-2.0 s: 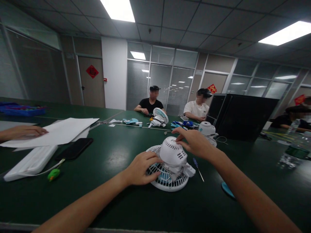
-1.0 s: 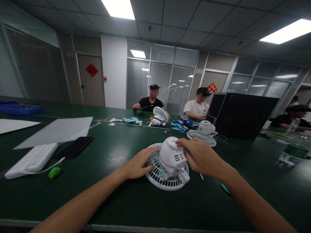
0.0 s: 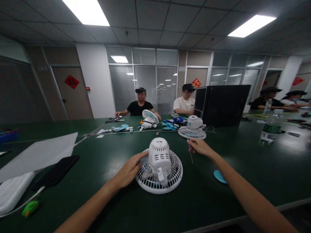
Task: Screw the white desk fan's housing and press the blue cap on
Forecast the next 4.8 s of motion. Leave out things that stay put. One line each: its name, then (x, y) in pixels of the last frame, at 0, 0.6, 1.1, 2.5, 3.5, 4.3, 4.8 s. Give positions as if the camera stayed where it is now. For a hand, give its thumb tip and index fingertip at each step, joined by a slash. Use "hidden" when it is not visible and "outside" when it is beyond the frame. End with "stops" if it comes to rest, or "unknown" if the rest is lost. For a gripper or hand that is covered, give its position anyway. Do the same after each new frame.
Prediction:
blue-handled screwdriver: (190, 153) (162, 121) (161, 131) stops
left hand: (143, 162)/(149, 153) (159, 148)/(163, 141) (158, 148)/(162, 142) (158, 148)/(163, 143) (163, 147)/(161, 150) (165, 146)/(161, 150) (165, 147)/(163, 151)
right hand: (187, 141)/(190, 147) (160, 121)/(163, 116) (163, 125)/(161, 118) (160, 128)/(156, 122) (156, 130)/(160, 123) (154, 129)/(158, 121) (157, 125)/(161, 119)

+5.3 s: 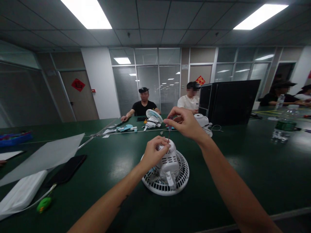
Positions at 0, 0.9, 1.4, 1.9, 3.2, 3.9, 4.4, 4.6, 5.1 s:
blue-handled screwdriver: (169, 130) (167, 130) (167, 130) (167, 130) (168, 130) (168, 130) (170, 130) (173, 127) (188, 153)
right hand: (163, 120)/(168, 121) (165, 121)/(161, 119) (164, 121)/(160, 116) (164, 121)/(161, 116) (163, 122)/(162, 120) (163, 122)/(163, 118) (167, 121)/(164, 117) (173, 113)/(173, 114) (186, 148)/(185, 145)

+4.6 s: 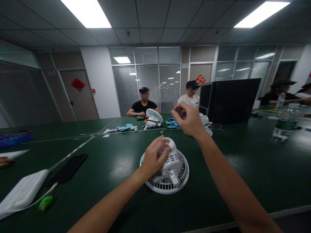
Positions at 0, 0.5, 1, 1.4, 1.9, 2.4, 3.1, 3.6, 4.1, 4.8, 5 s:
blue-handled screwdriver: (173, 126) (185, 152) (186, 168) stops
round blue cap: hidden hidden (225, 177) (225, 177) (216, 165) (159, 136) (156, 143) (160, 141) (157, 144) stops
left hand: (168, 149)/(170, 149) (168, 149)/(171, 148) (167, 149)/(168, 141) (168, 149)/(167, 141) (168, 148)/(159, 136) (169, 149)/(162, 139) stops
right hand: (173, 112)/(173, 113) (186, 147)/(185, 144) (189, 147)/(193, 143) (212, 166)/(213, 154) (214, 164)/(209, 156) (170, 139)/(172, 130) (164, 146)/(164, 139) (164, 140)/(163, 137) stops

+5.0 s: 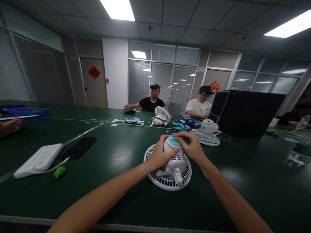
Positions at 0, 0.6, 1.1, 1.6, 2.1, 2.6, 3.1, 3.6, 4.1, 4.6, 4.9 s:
round blue cap: (174, 140) (178, 139) (177, 137) (183, 137) (186, 139) (185, 139) (183, 139) (186, 140) (183, 140) (180, 139) (186, 139)
left hand: (178, 149)/(172, 138) (178, 149)/(173, 139) (178, 140)/(175, 137) (180, 142)/(177, 136) (178, 144)/(183, 138) (179, 145)/(181, 135) (177, 142)/(182, 137) (176, 142)/(181, 141) (173, 142)/(183, 139) (176, 135)/(180, 134) (182, 144)/(185, 140)
right hand: (175, 138)/(173, 137) (176, 137)/(173, 137) (178, 136)/(173, 137) (170, 154)/(172, 137) stops

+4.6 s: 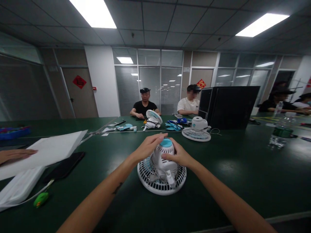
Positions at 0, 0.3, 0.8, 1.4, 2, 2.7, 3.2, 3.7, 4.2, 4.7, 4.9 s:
white desk fan: (163, 168) (164, 168) (164, 168) (164, 169) (217, 153) (249, 167) (249, 167) (249, 167) (249, 167) (242, 162) (241, 160)
round blue cap: (166, 142) (166, 143) (166, 143) (167, 143) (224, 131) (251, 142) (251, 142) (251, 142) (250, 141) (247, 139) (244, 137)
left hand: (165, 137)/(170, 135) (172, 145)/(175, 141) (170, 147)/(176, 143) (161, 138)/(165, 130) (141, 150)/(143, 147) (141, 163)/(141, 156) stops
right hand: (161, 156)/(162, 143) (161, 156)/(162, 141) (161, 156)/(161, 140) (162, 154)/(163, 139) (215, 138)/(220, 130) (249, 136)/(255, 140) unknown

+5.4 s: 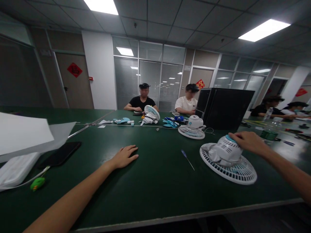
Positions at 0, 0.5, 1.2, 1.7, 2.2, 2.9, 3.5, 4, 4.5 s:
white desk fan: (228, 158) (224, 156) (224, 156) (224, 157) (222, 156) (220, 152) (220, 155) (212, 140) (199, 140)
round blue cap: (231, 138) (227, 137) (229, 137) (230, 137) (227, 136) (210, 162) (205, 175) stops

